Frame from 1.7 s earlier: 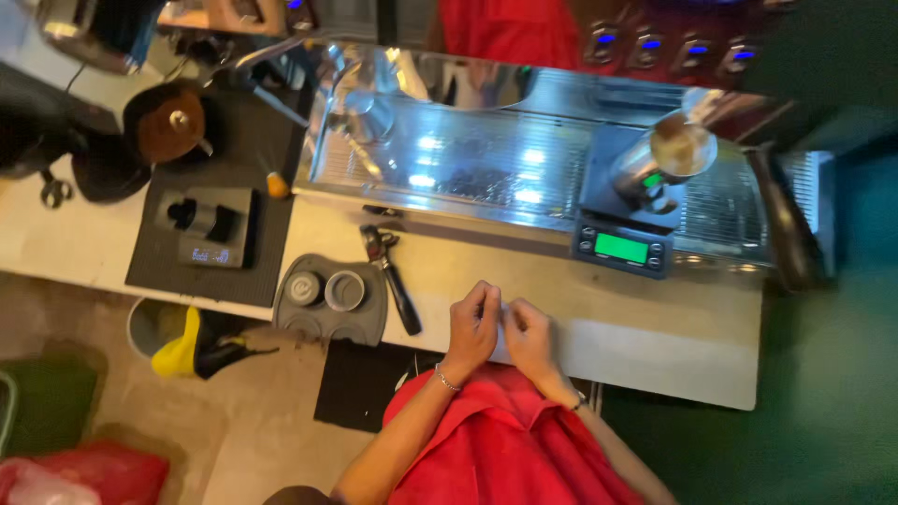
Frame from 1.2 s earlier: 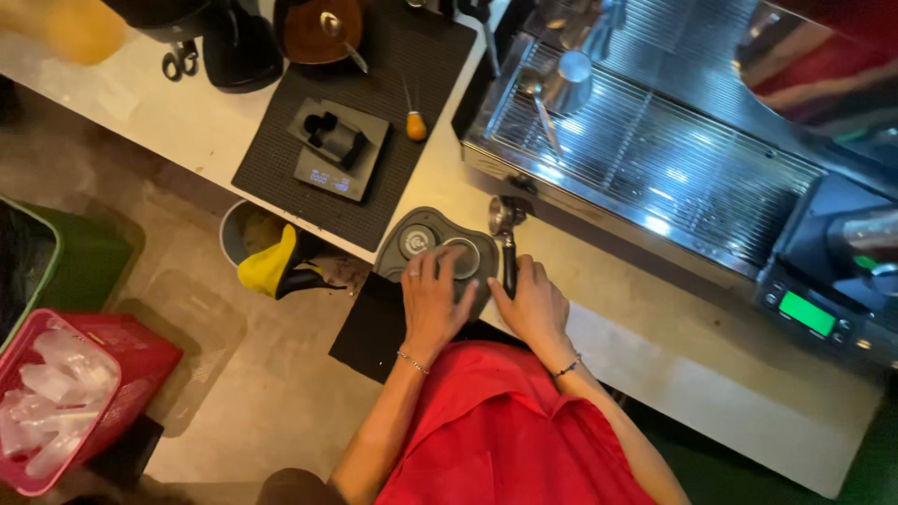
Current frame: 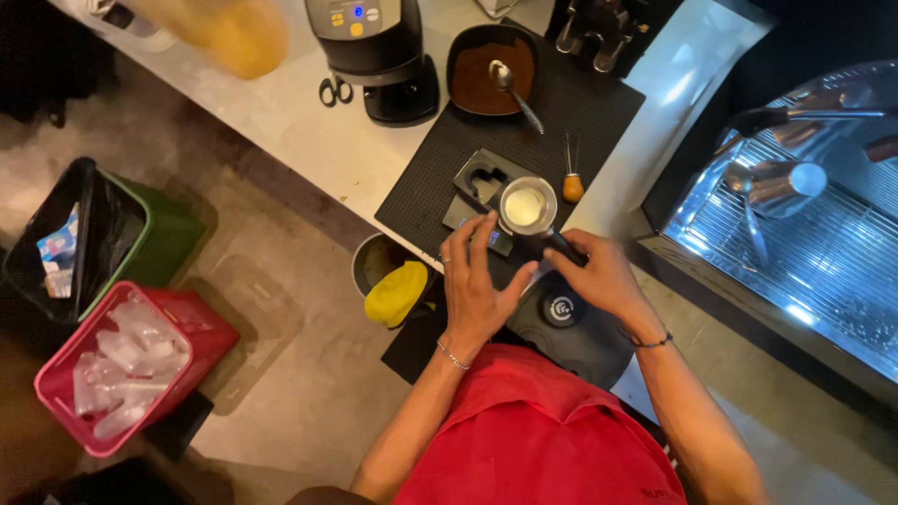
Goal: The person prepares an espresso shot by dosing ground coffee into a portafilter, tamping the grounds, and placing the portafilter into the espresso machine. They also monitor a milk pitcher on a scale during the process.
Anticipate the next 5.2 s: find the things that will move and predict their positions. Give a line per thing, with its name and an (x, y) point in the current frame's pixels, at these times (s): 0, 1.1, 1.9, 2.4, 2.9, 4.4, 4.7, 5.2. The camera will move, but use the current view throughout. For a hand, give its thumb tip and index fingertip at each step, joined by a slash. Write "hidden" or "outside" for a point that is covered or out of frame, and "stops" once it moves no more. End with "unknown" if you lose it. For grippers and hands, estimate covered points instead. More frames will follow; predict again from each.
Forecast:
portafilter with slim black handle: (546, 233) (518, 201) (522, 196) (520, 201) (561, 146) (592, 72) stops
metal dosing ring: (528, 205) (495, 176) (495, 177) (497, 178) (552, 110) (615, 39) stops
metal coffee spoon: (515, 95) (504, 99) (480, 73) stops
left hand: (535, 262)/(495, 213) (489, 280)/(508, 244) (467, 247)/(470, 250) (459, 227)/(453, 239) (461, 226)/(439, 244) stops
right hand: (549, 251)/(553, 251) (517, 103)/(513, 124) (523, 203)/(533, 218) (515, 223)/(531, 232) (547, 173)/(547, 174) (582, 80)/(567, 96) (581, 84)/(566, 99) (599, 88)/(575, 101)

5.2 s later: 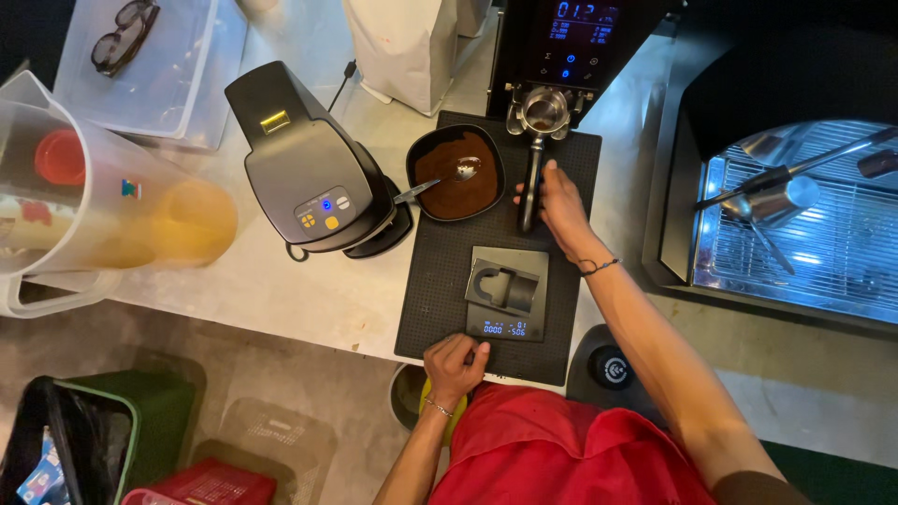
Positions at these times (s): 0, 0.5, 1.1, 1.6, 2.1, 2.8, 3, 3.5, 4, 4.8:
left hand: (485, 343)/(473, 360) (597, 431)/(603, 366) outside/(831, 485) outside outside (852, 422)/(848, 402) (852, 421)/(850, 396) (862, 421)/(852, 400) (872, 425)/(860, 406) (862, 421)/(850, 403)
right hand: (554, 160)/(532, 173) (585, 366)/(528, 338) (852, 409)/(789, 342) outside unknown

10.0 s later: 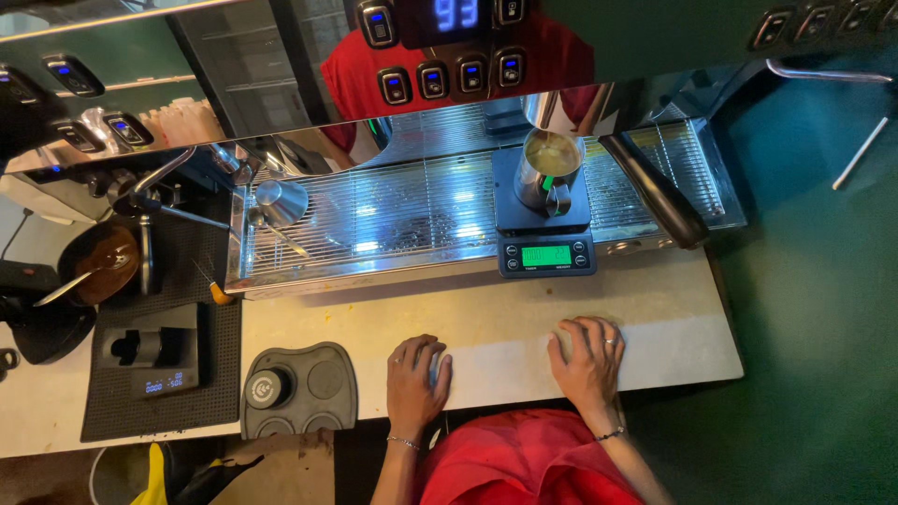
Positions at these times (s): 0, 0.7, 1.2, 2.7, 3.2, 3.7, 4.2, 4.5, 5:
right hand: (554, 337)/(562, 326) (554, 337)/(561, 328) (555, 337)/(562, 327) (554, 336)/(562, 327) (555, 337)/(562, 328) (554, 338)/(563, 328) (555, 338)/(561, 328) (570, 331)/(575, 323) (789, 174)/(817, 156)

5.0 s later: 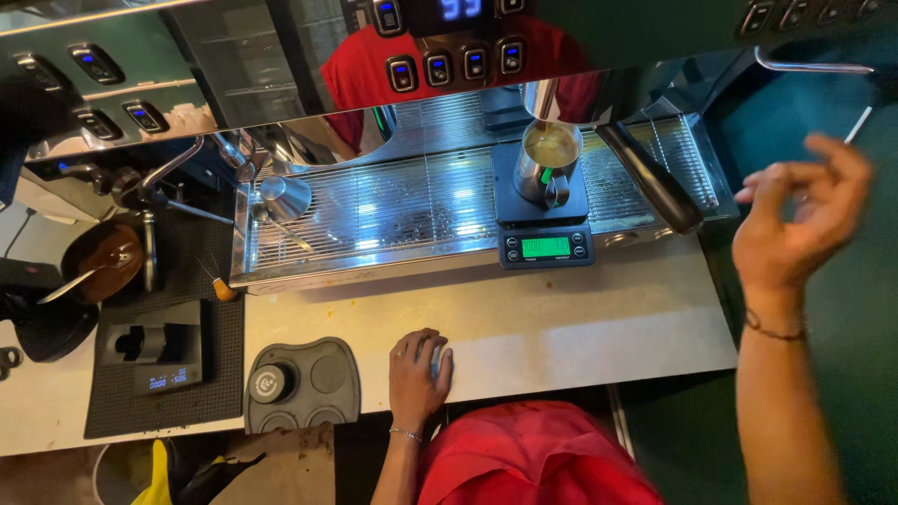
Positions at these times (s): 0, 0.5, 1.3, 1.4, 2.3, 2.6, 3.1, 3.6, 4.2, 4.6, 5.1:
black scale with green display: (542, 209) (542, 209) (542, 209) (542, 209) (542, 209) (542, 209) (542, 209) (542, 209) (538, 206) (538, 204) (489, 211)
steel pitcher with green tag: (546, 163) (546, 163) (546, 163) (546, 163) (546, 163) (546, 163) (546, 163) (546, 163) (543, 161) (543, 158) (490, 165)
left hand: (447, 350)/(445, 343) (448, 352)/(446, 343) (447, 351)/(445, 344) (447, 351)/(445, 344) (447, 351)/(446, 344) (446, 350)/(445, 344) (446, 351)/(445, 343) (445, 345)/(445, 337) (496, 256)/(480, 225) (500, 251)/(489, 222) (455, 262)/(445, 229)
right hand: (776, 160)/(802, 141) (774, 78)/(799, 28) (767, 70)/(794, 28) (768, 70)/(797, 28) (768, 66)/(824, 2) (768, 72)/(827, 2) (767, 155)/(847, 108) (619, 273)/(647, 230) (579, 234)/(585, 195) (579, 233)/(583, 195) (533, 240)/(537, 203)

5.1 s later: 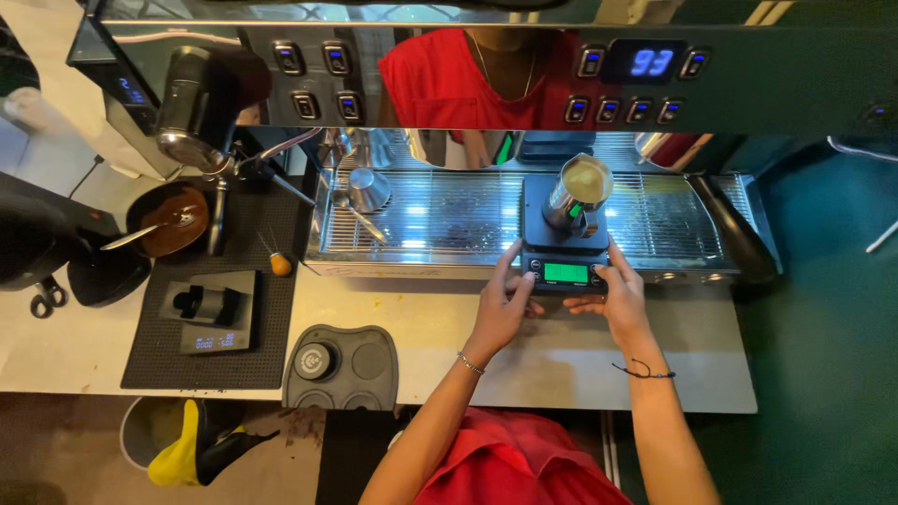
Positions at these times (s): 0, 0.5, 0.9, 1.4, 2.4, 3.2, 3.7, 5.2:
portafilter with thick black handle: (713, 199) (713, 199) (720, 207) (642, 184) (621, 182) (642, 190) (654, 302) (203, 428)
black scale with green display: (564, 234) (529, 233) (531, 236) (531, 236) (531, 236) (531, 236) (531, 236) hidden
steel pitcher with green tag: (578, 194) (538, 193) (540, 195) (540, 195) (540, 195) (540, 195) (540, 195) hidden
yellow and grey cloth: (194, 446) (194, 446) (194, 446) (194, 446) (194, 446) (194, 446) (194, 446) outside
left hand: (528, 276)/(519, 244) (490, 280)/(484, 247) (463, 310)/(455, 274) (430, 328)/(423, 294) (468, 345)/(460, 311) (423, 359)/(401, 331) (279, 413)/(250, 408) outside
right hand: (599, 267)/(604, 233) (603, 258)/(606, 236) (746, 189)/(694, 195) (633, 187)/(626, 187) (609, 179)/(600, 185) (647, 184)/(630, 182) (653, 334)/(627, 322) (214, 446)/(217, 428)

